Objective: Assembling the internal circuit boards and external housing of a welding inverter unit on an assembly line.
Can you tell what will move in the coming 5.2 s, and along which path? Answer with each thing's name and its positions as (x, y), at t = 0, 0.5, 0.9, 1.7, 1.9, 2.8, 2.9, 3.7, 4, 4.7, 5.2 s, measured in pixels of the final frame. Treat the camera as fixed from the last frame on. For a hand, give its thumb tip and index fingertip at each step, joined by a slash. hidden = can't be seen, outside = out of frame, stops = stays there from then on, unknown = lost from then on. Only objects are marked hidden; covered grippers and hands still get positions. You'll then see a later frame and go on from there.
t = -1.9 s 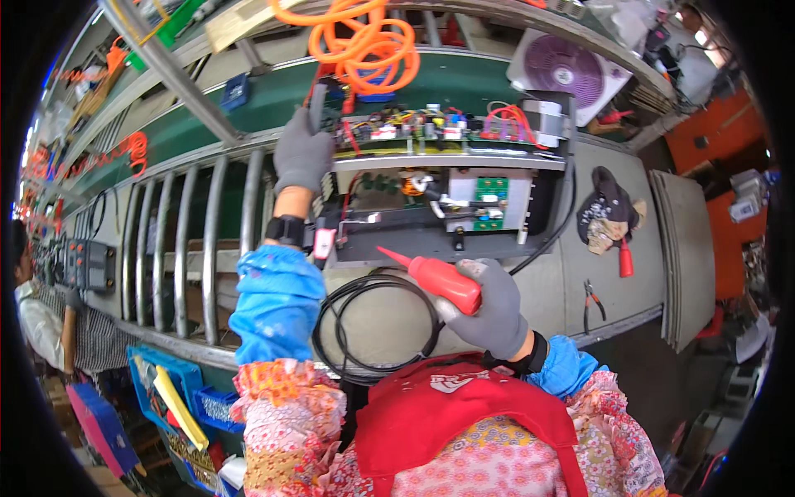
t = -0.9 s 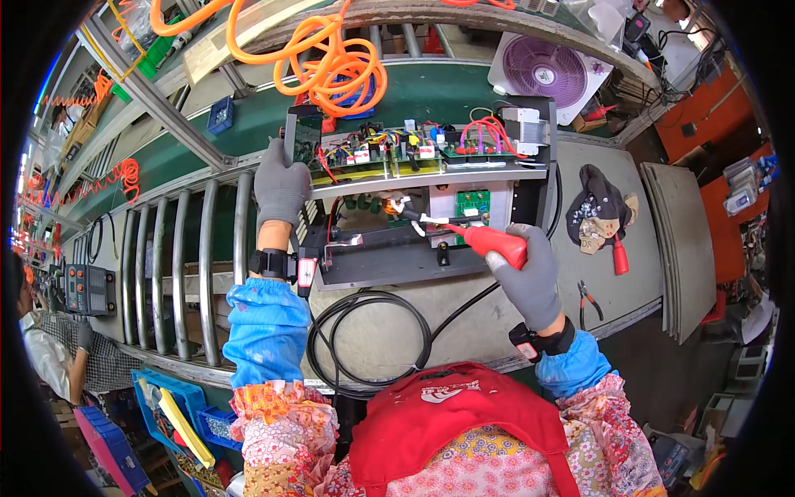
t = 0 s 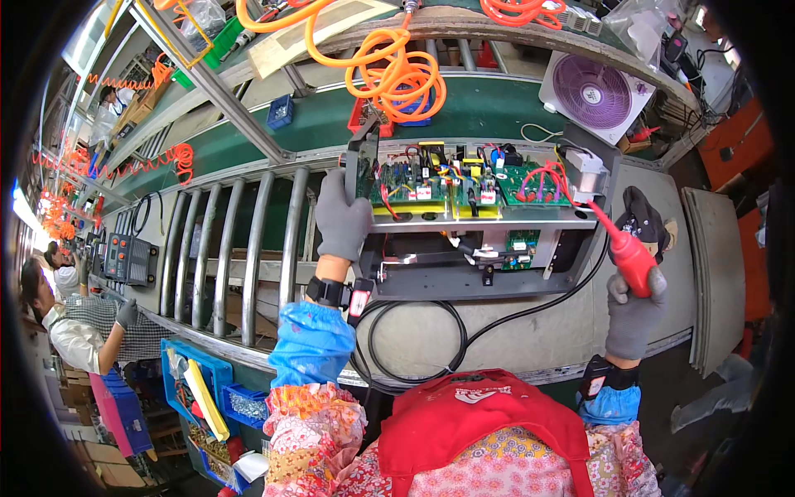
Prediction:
open welding inverter unit: (478, 214) (487, 244) (495, 243) (473, 247) (474, 246) (483, 229) (473, 235) (490, 238) stops
red glue bottle: (630, 257) (674, 248) (672, 263) (611, 205) (608, 213) (612, 303) (621, 298) hidden hidden hidden hidden
left hand: (358, 200)/(349, 177) (362, 269)/(345, 240) (365, 261)/(355, 236) (376, 259)/(379, 256) (440, 295)/(447, 295) (397, 244)/(401, 230) (395, 238)/(400, 237) (351, 429)/(349, 428) (287, 424)/(283, 423) (320, 443)/(322, 440) (321, 457)/(308, 452)
right hand: (654, 271)/(632, 256) (690, 270)/(672, 247) (688, 281)/(674, 260) (639, 217)/(621, 212) (634, 225)/(613, 222) (611, 322)/(610, 321) (613, 306)/(618, 313) (578, 239)/(566, 220) (570, 303)/(567, 262) (306, 445)/(311, 442) (299, 451)/(305, 446)

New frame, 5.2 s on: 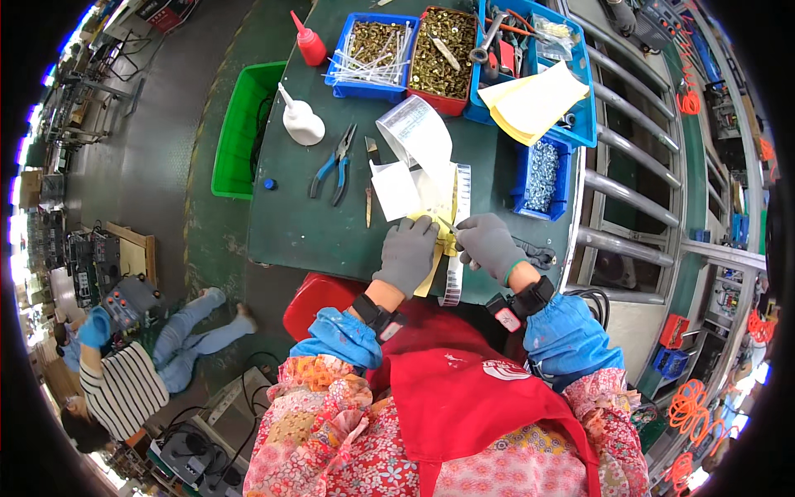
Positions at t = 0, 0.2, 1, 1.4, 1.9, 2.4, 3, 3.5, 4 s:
thin metal blade tool: (452, 227) (450, 225) (575, 306) (605, 493) (585, 465) (578, 451) (578, 451) (575, 491) (559, 419)
small round yellow sticker: hidden hidden (571, 280) (613, 484) (586, 460) (579, 446) hidden hidden hidden
left hand: (428, 246)/(435, 228) (430, 246)/(436, 227) (429, 227)/(432, 218) (616, 392)/(628, 390) (603, 454)/(610, 452) (603, 452)/(611, 450) (602, 452)/(612, 450) (611, 421)/(615, 407) (505, 370)/(506, 356)
right hand: (460, 237)/(455, 235) (459, 234)/(455, 234) (582, 335)/(575, 320) outside (584, 473)/(586, 465) (577, 460)/(576, 457) (567, 465)/(571, 462) outside/(570, 492) (554, 439)/(554, 422)

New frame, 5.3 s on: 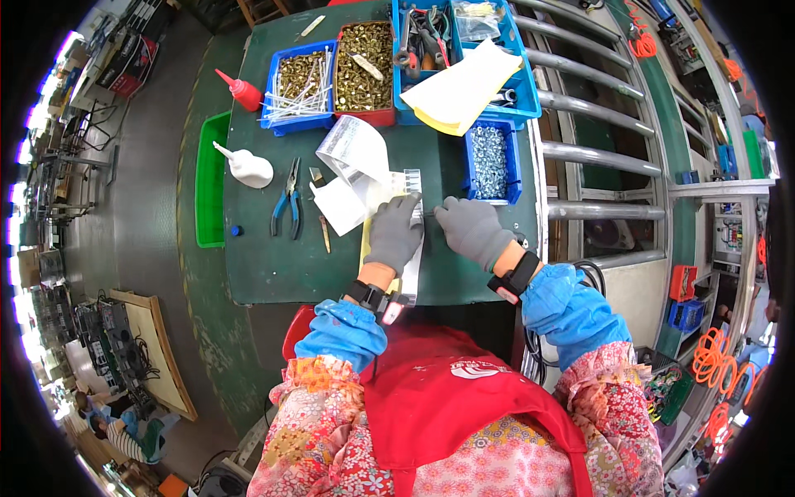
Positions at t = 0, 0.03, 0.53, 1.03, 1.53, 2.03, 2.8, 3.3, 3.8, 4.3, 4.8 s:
thin metal blade tool: (430, 214) (430, 213) (430, 220) (436, 220) (538, 289) (600, 483) outside outside (613, 445) stops
small barcode sticker: hidden hidden hidden hidden (522, 268) (613, 473) outside outside (626, 438) (633, 447) (633, 444)
left hand: (419, 225)/(416, 195) (419, 226)/(416, 195) (418, 231)/(419, 199) (419, 231)/(419, 197) (429, 233)/(422, 205) (622, 369)/(634, 353) (640, 392)/(645, 376) (640, 389)/(645, 374) (639, 382)/(649, 369) (626, 403)/(633, 389) (630, 379)/(633, 374)
right hand: (449, 226)/(442, 217) (449, 226)/(441, 216) (447, 229)/(444, 223) (449, 223)/(445, 220) (546, 307)/(540, 299) (588, 493)/(591, 485) outside outside (601, 456)/(609, 445) stops

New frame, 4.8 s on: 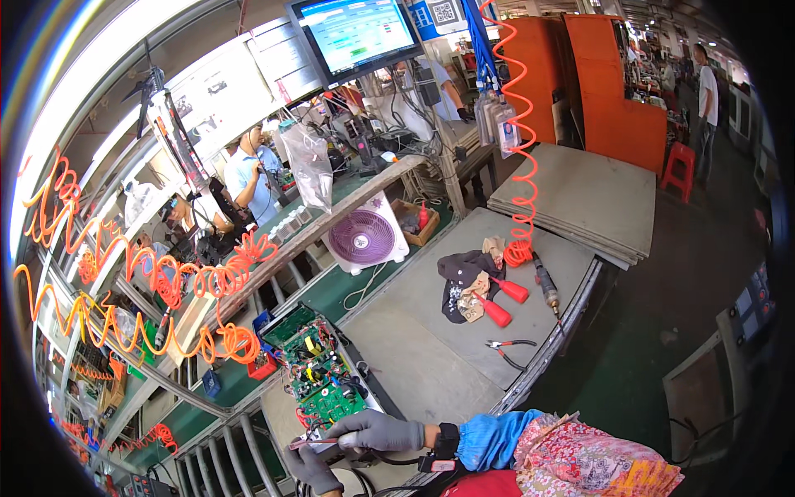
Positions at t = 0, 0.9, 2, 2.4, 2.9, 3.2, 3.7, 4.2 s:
thin metal blade tool: (323, 440) (329, 441) (358, 423) (361, 423) (358, 424) (357, 423) (356, 423) (411, 468)
small barcode sticker: (298, 444) (303, 445) (329, 432) (340, 426) (336, 426) (335, 432) stops
left hand: (302, 447)/(301, 441) (303, 449)/(300, 443) (303, 448)/(298, 436) (320, 449)/(309, 434) (323, 448)/(309, 434) (326, 446)/(310, 434) (337, 434)/(312, 430) (368, 468)/(339, 467)
right hand: (341, 444)/(326, 439) (345, 443)/(331, 440) (369, 424)/(355, 416) (380, 424)/(365, 422) (376, 425)/(362, 422) (375, 423)/(361, 420) (373, 423)/(360, 420) (424, 471)/(415, 465)

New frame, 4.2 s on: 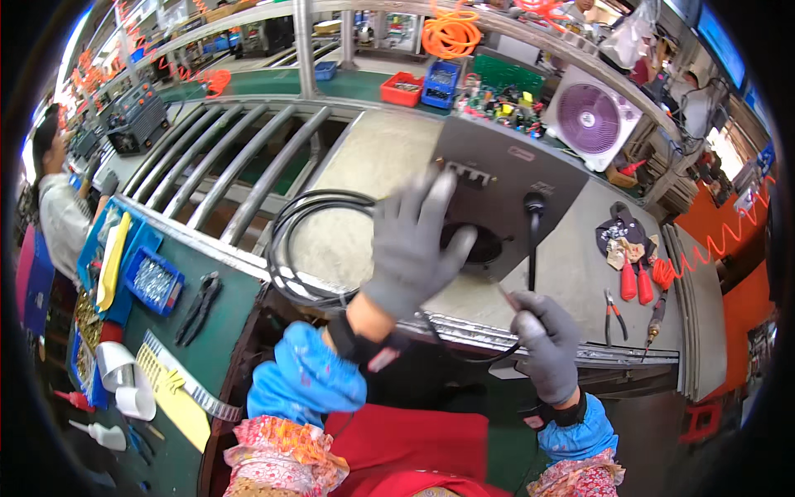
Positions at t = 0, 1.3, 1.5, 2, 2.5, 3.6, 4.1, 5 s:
thin metal blade tool: (509, 298) (150, 374) (131, 341) (127, 369) (128, 362) (385, 345) (525, 265) (518, 221)
white label roll strip: (127, 380) (129, 372) (123, 379) (134, 401) (142, 393) (131, 384) (122, 367) (122, 367)
rectangular specification label: hidden hidden hidden hidden (134, 400) (315, 371) (448, 280) (460, 193)
left hand: (471, 242)/(453, 196) (124, 350)/(118, 341) (127, 372)/(129, 368) (135, 413)/(128, 391) (132, 395)/(127, 378) (112, 335)/(109, 321) (404, 278)/(407, 271) (433, 195)/(427, 193)
right hand: (523, 317)/(516, 300) (154, 381)/(156, 372) (136, 362)/(144, 358) (138, 394)/(127, 370) (134, 387)/(134, 376) (353, 361)/(350, 351) (487, 278)/(484, 269) (484, 204)/(518, 187)

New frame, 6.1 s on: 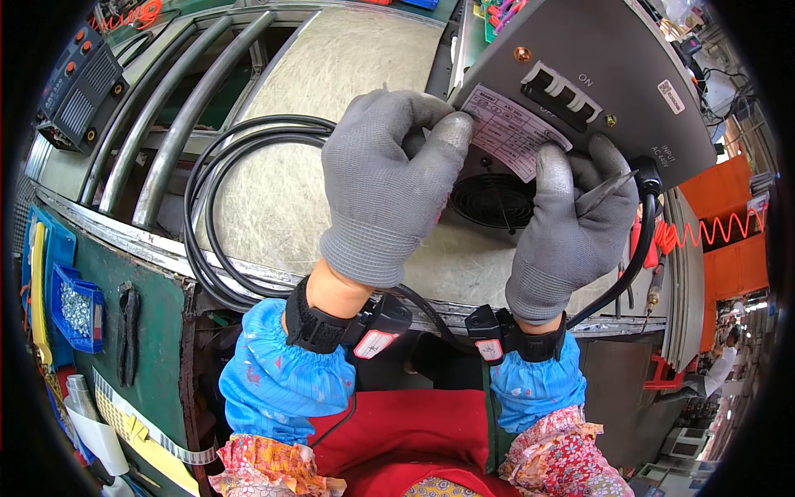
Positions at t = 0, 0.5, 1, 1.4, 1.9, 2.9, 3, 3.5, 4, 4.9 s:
coiled black power cable: (267, 211) (267, 211) (267, 211) (267, 211) (267, 211) (267, 211) (267, 211) (280, 209) (597, 386) (667, 329)
thin metal blade tool: (604, 191) (606, 191) (603, 194) (605, 284) (587, 390) (128, 417) (125, 416) hidden hidden hidden
left hand: (456, 125)/(442, 122) (459, 127)/(445, 126) (451, 132)/(413, 152) (423, 174)/(452, 124) (541, 301)/(543, 276) (140, 423)/(125, 413) (182, 430)/(155, 408) (292, 315)/(296, 287) (594, 417)/(587, 352) (674, 182)/(664, 133)
right hand: (543, 153)/(591, 140) (548, 153)/(593, 142) (548, 158)/(591, 147) (513, 261)/(547, 235) (573, 347)/(567, 295) (377, 397)/(379, 375) (401, 395)/(401, 376) (399, 393)/(395, 374) (517, 463)/(469, 457) (671, 283)/(651, 260)

